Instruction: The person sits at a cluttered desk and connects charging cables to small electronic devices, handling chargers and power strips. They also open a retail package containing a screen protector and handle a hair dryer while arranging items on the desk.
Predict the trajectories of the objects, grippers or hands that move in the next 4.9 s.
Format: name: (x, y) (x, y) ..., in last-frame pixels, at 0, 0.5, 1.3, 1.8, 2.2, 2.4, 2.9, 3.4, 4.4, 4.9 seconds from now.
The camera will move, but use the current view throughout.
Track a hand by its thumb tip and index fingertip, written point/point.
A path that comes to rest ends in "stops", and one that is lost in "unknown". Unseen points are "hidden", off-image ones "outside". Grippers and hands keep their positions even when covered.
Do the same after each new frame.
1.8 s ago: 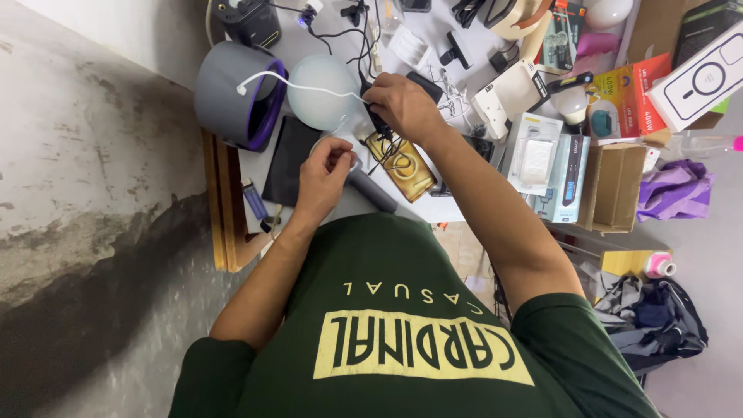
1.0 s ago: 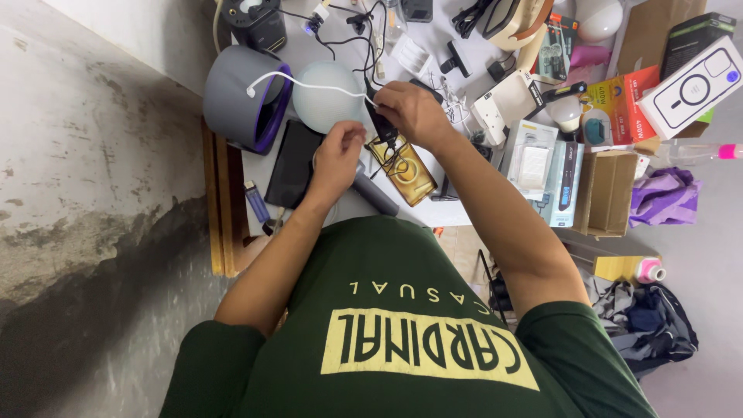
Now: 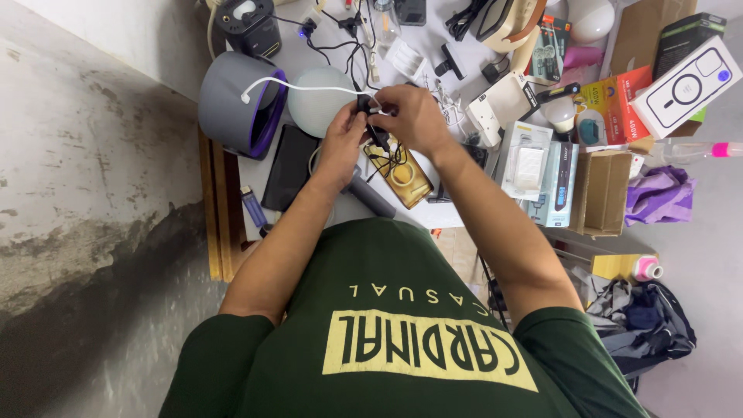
white USB charging cable: (313, 88) (313, 88) (320, 83) (321, 86) (320, 76) (315, 75) (313, 82) (314, 92) (308, 102) (386, 113)
left hand: (361, 114)/(369, 102) (360, 115)/(366, 104) (366, 118)/(369, 108) (379, 121)/(364, 107) (386, 118)/(372, 115) (383, 122)/(370, 117) (368, 143)/(364, 128) (246, 122)/(222, 109) (240, 96)/(226, 95) (364, 162)/(365, 154)
right hand: (373, 121)/(375, 105) (371, 115)/(375, 105) (391, 109)/(388, 104) (393, 122)/(385, 116) (389, 124)/(381, 120) (389, 125)/(379, 120) (388, 134)/(379, 126) (383, 148)/(376, 138) (369, 165)/(362, 155) (392, 161)/(386, 148)

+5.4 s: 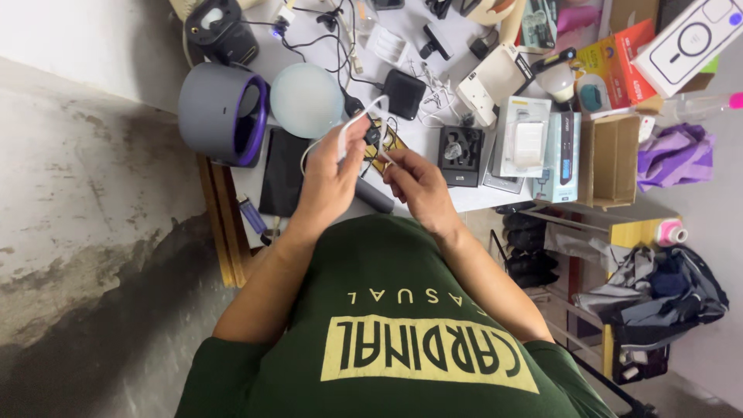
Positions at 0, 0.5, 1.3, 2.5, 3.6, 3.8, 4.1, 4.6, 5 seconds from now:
white USB charging cable: (369, 114) (362, 128) (383, 147) (372, 140) (387, 172) (387, 164) (387, 150) (371, 133) (365, 127)
left hand: (362, 142)/(363, 115) (352, 123)/(365, 121) (351, 124)/(386, 122) (367, 131)/(374, 104) (383, 170)/(393, 181) (383, 166)/(393, 168) (378, 154)/(391, 159) (365, 143)/(372, 157) (361, 137)/(374, 139)
right hand: (392, 168)/(381, 160) (401, 178)/(393, 169) (387, 180)/(385, 171) (391, 174)/(395, 162) (403, 162)/(401, 154) (406, 152)/(403, 144) (397, 145)/(396, 137) (418, 75)/(419, 69) (405, 61)/(402, 56)

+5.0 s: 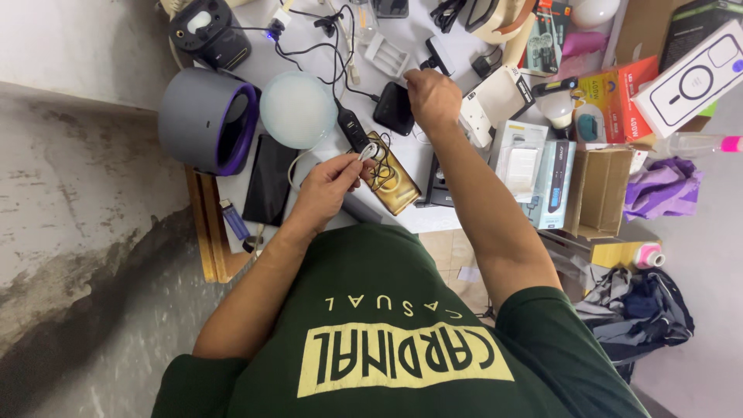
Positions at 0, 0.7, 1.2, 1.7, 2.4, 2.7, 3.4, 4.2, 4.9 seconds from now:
white USB charging cable: (366, 153) (358, 144) (379, 136) (416, 162) (389, 152) (377, 148) (415, 169) (420, 176) (413, 166)
left hand: (362, 163)/(374, 165) (351, 155)/(358, 139) (367, 150)/(370, 134) (401, 172)/(399, 163) (380, 154)/(379, 153) (372, 150)/(371, 149) (398, 179)/(393, 171) (402, 185)/(399, 178) (393, 175)/(396, 162)
right hand: (411, 84)/(407, 79) (423, 84)/(425, 82) (430, 122)/(432, 118) (413, 169)/(413, 165) (427, 179)/(440, 173) (402, 188)/(399, 179) (418, 179)/(436, 160) (423, 178)/(432, 165) (410, 177)/(411, 168)

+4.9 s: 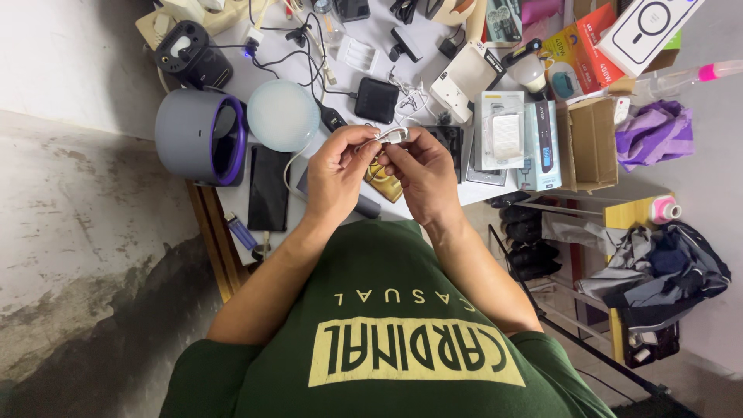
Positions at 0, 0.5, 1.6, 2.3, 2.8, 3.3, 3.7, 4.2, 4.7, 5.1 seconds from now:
white USB charging cable: (392, 136) (387, 129) (389, 134) (386, 134) (389, 135) (393, 136) (394, 144) (391, 143) (373, 162) (368, 179)
left hand: (375, 147)/(375, 134) (371, 140)/(370, 132) (377, 149)/(377, 139) (376, 154)/(369, 148) (377, 154)/(373, 146) (381, 159)/(376, 151) (385, 162)/(379, 144) (381, 159)/(378, 140) (371, 179)/(375, 153) (363, 180)/(371, 168)
right hand: (392, 147)/(392, 139) (381, 156)/(387, 140) (387, 155)/(386, 146) (391, 159)/(402, 147) (392, 155)/(399, 146) (397, 154)/(404, 154) (405, 153)/(401, 155) (404, 156)/(399, 150) (379, 174)/(386, 173) (379, 182)/(379, 185)

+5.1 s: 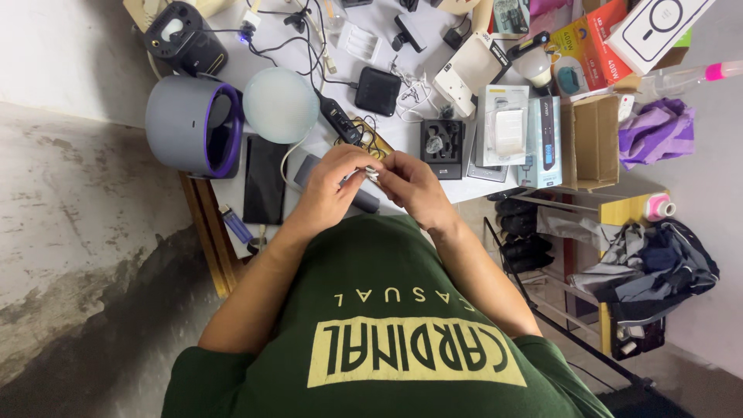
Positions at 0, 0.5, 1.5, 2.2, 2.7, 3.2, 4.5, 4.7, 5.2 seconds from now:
white USB charging cable: (371, 173) (423, 79) (404, 75) stops
short black USB cable: hidden hidden (347, 153) (347, 153) (339, 154) (348, 156) (377, 152) (386, 162) (377, 177)
black USB hub: (340, 121) (340, 121) (340, 121) (317, 110) (321, 109) (330, 111) (332, 122) stops
left hand: (365, 174)/(374, 162) (321, 145)/(320, 132) (252, 166)/(253, 159) (258, 180)/(261, 173) (260, 180)/(263, 173) (275, 182)/(276, 174) (309, 181)/(306, 165) (330, 186)/(324, 167) (366, 189)/(379, 177)
right hand: (381, 175)/(381, 178) (425, 83)/(430, 89) (410, 66)/(420, 68) (321, 117)/(324, 111) (328, 122)/(329, 115) (336, 116)/(335, 111) (384, 104)/(383, 97) (402, 119)/(399, 111) (410, 145)/(400, 128)

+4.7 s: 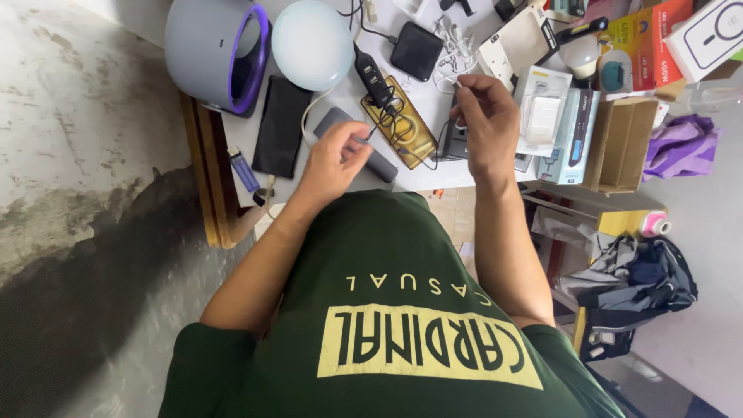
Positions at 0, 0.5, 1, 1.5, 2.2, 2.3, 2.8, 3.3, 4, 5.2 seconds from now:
short black USB cable: (442, 134) (433, 148) (437, 144) (417, 129) (418, 136) (417, 137) (415, 147) (401, 127) (398, 110) (458, 95)
left hand: (369, 150)/(366, 129) (411, 159)/(423, 149) (419, 142)/(430, 121) (400, 132)/(409, 117) (402, 137)/(407, 129) (400, 139)/(404, 131) (400, 159)/(407, 144) (396, 138)/(390, 130) (390, 121)/(384, 114) (435, 114)/(432, 102)
right hand: (463, 91)/(461, 82) (472, 119)/(464, 100) (451, 136)/(450, 127) (419, 163)/(416, 128) (435, 147)/(440, 137) (432, 149)/(434, 140) (426, 156)/(426, 147) (429, 115)/(429, 108) (458, 37)/(446, 37) (454, 91)/(454, 81)

